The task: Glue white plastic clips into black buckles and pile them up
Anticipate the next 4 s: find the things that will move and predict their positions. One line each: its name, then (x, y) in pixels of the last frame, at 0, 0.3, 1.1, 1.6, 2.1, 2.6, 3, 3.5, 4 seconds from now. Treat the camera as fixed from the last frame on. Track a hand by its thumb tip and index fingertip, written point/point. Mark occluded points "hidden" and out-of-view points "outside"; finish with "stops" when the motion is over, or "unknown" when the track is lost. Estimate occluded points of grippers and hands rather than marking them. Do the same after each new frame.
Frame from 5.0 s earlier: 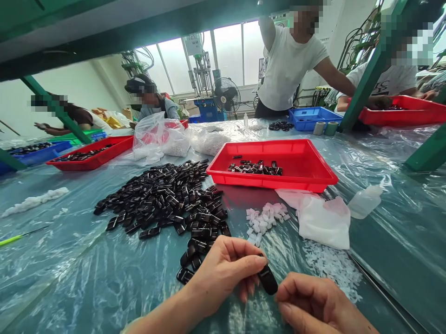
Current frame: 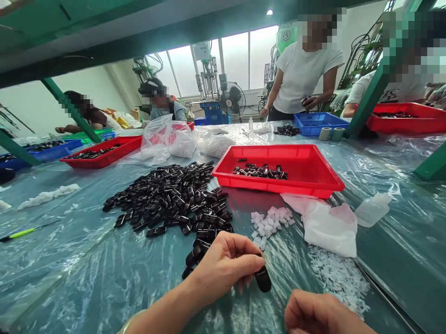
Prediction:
black plastic buckle: (262, 276) (264, 302) (271, 308) (270, 278) (273, 289) (270, 272) (278, 284) (290, 302) (294, 306)
translucent glue bottle: (372, 211) (372, 211) (372, 211) (372, 211) (372, 211) (371, 205) (356, 213) (316, 265) (313, 274)
left hand: (268, 262)/(264, 268) (272, 287)/(269, 291) (283, 288)/(274, 294) (279, 285)/(283, 281) (274, 298)/(285, 301) (282, 287)/(277, 286) (296, 303)/(282, 299) (307, 332)/(295, 324) outside

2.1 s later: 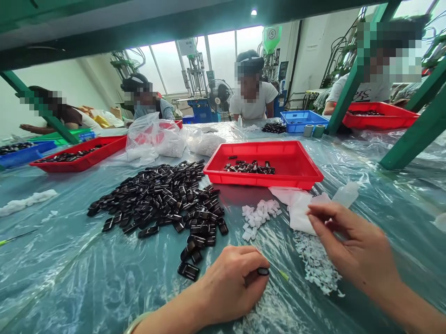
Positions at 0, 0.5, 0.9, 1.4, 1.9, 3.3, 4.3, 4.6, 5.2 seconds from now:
black plastic buckle: (262, 272) (259, 258) (266, 267) (277, 280) (280, 283) (281, 289) (280, 287) (281, 288) (275, 286)
translucent glue bottle: (345, 196) (344, 193) (331, 200) (298, 247) (295, 254) (296, 257) (299, 258) (295, 255) (356, 191)
left hand: (264, 279)/(273, 281) (270, 270)/(266, 270) (281, 281)/(270, 279) (291, 301)/(281, 298) (294, 305)/(279, 307) (297, 312)/(284, 313) (295, 309)/(284, 310) (295, 312)/(284, 313) (290, 307)/(293, 290)
right hand: (314, 216)/(310, 209) (335, 187)/(334, 188) (322, 203)/(320, 186) (313, 235)/(283, 227) (302, 247)/(279, 236) (304, 250)/(280, 242) (305, 252)/(281, 245) (304, 242)/(280, 241) (349, 182)/(342, 188)

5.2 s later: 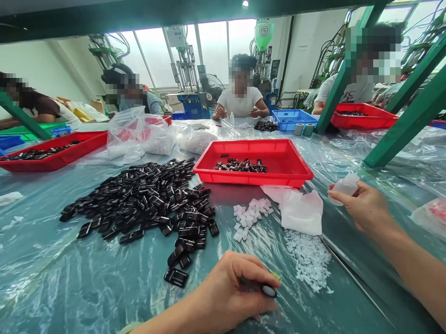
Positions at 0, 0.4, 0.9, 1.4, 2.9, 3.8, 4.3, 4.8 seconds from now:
black plastic buckle: (267, 290) (256, 266) (258, 269) (260, 274) (265, 282) (264, 280) (261, 282) (260, 281)
translucent glue bottle: (344, 189) (338, 194) stops
left hand: (282, 312)/(285, 294) (268, 278)/(268, 283) (269, 285)/(269, 283) (269, 289)/(272, 287) (277, 299)/(280, 292) (272, 297)/(272, 303) (272, 299)/(268, 306) (274, 297)/(271, 307)
right hand: (337, 181)/(331, 187) (325, 187)/(353, 171) (285, 237)/(286, 248) (274, 235)/(262, 229) (269, 237)/(267, 246) (270, 265)/(264, 278) (271, 277)/(260, 288) (274, 278)/(258, 281)

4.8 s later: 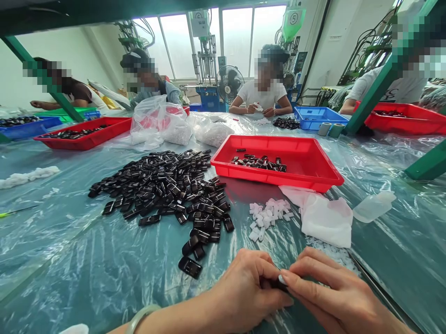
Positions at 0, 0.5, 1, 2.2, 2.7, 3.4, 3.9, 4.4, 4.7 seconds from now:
black plastic buckle: (278, 285) (278, 285) (279, 284) (284, 285) (285, 292) (287, 292) (290, 297) stops
small white plastic clip: (282, 278) (281, 278) (280, 279) (283, 266) (285, 270) (287, 271) hidden hidden hidden
left hand: (293, 305)/(290, 315) (294, 302)/(293, 314) (294, 298)/(280, 312) (302, 286)/(286, 299) (295, 274)/(292, 313) (301, 293)/(293, 317) (307, 308)/(294, 331) (306, 305)/(293, 327) (310, 307)/(293, 329)
right hand: (298, 287)/(280, 286) (298, 289)/(281, 291) (295, 288)/(283, 295) (302, 267)/(284, 261) (297, 275)/(287, 287) (294, 277)/(283, 286) (293, 283)/(288, 297) (297, 283)/(291, 302) (298, 286)/(288, 299)

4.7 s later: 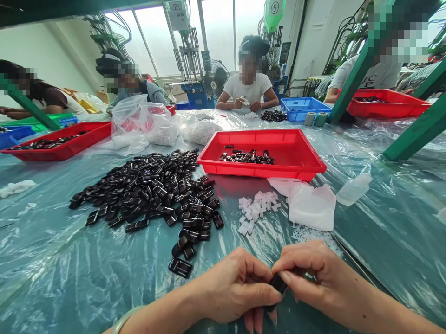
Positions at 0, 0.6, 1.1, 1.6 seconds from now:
black plastic buckle: (276, 287) (275, 279) (265, 269) (255, 250)
small white plastic clip: hidden (282, 268) (265, 252) (252, 235)
left hand: (292, 293)/(277, 315) (290, 288)/(283, 309) (278, 267)/(275, 284) (262, 233)/(265, 256)
right hand: (283, 274)/(274, 288) (282, 263)/(276, 277) (282, 249)/(276, 261) (282, 260)/(282, 276)

